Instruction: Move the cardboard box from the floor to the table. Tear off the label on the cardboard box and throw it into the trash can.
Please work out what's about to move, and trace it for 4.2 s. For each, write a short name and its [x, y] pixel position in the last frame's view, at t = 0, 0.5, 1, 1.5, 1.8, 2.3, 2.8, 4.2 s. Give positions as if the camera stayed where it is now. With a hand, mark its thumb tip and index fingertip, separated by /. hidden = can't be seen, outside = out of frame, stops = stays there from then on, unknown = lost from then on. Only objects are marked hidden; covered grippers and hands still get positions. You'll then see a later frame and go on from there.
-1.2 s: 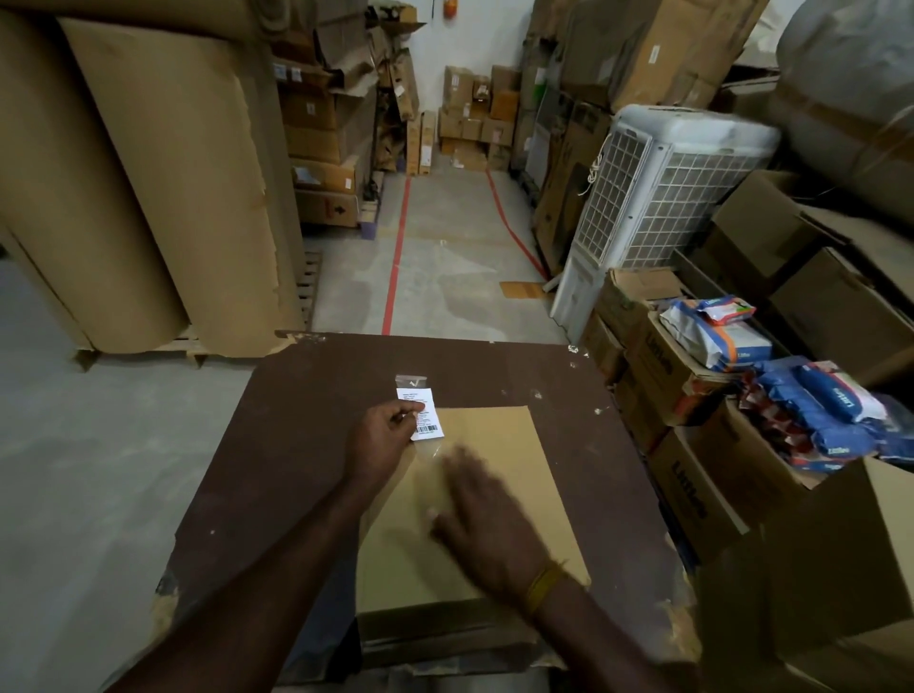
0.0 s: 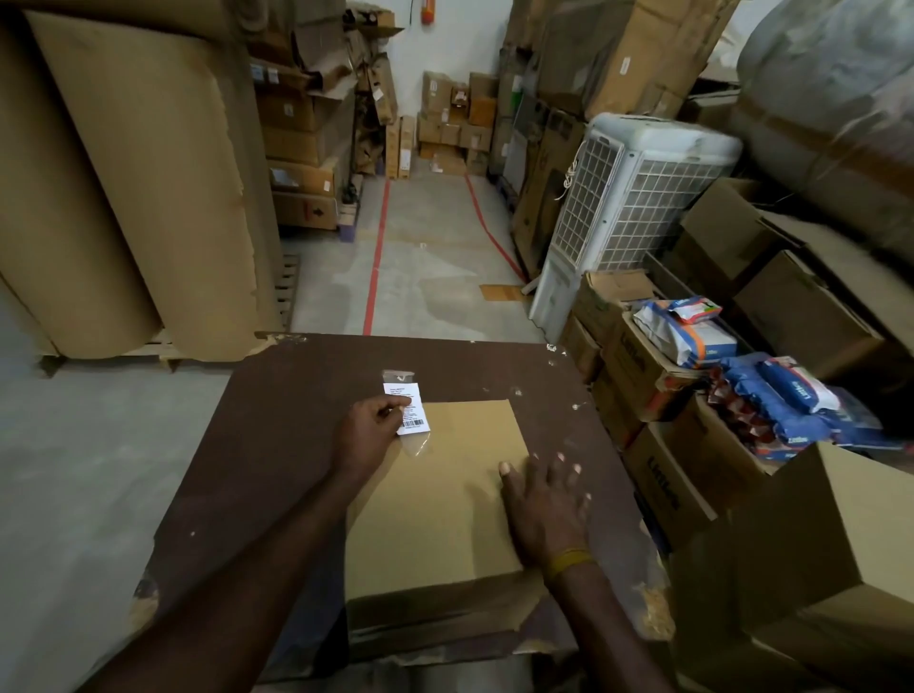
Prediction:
plain brown cardboard box: [436, 507] [443, 501] [440, 516] [511, 675] outside outside outside outside
white barcode label with clear tape: [407, 407] [412, 442] [401, 516] outside outside hidden hidden outside
left hand: [401, 413]/[412, 404] [398, 450]/[411, 437] [389, 525]/[403, 509] outside/[457, 685] outside unknown
right hand: [502, 468]/[528, 450] [512, 490]/[533, 455] [504, 547]/[528, 508] outside outside unknown

